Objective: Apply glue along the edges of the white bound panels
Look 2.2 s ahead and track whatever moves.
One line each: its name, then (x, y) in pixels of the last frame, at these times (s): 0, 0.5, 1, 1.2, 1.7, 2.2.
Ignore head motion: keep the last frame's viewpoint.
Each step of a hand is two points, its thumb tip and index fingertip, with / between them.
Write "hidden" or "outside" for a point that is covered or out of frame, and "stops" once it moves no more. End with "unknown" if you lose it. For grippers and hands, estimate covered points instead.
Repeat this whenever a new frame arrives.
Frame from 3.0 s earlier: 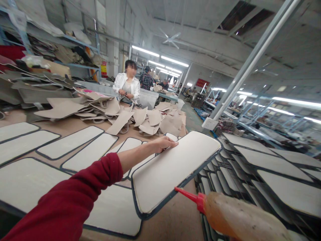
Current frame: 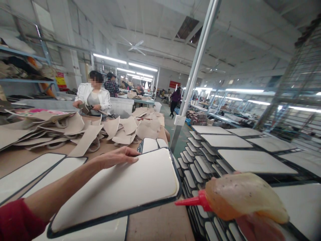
glue squeeze bottle with red nozzle: hidden hidden (235, 197) (224, 184) (200, 176) (183, 185)
white panel with dark binding: (120, 191) (121, 190) (134, 190) (138, 190) (146, 188) (145, 187)
left hand: (141, 162)/(145, 165) (138, 162)/(139, 160) unknown

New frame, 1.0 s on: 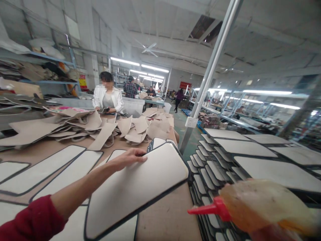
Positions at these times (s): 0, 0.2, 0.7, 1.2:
glue squeeze bottle with red nozzle: (258, 209) (243, 194) (215, 181) (196, 189)
white panel with dark binding: (147, 187) (151, 187) (158, 187) (157, 185)
right hand: (257, 204)/(252, 182) (242, 195)/(246, 180) (215, 183)/(221, 171) (199, 193)/(203, 182)

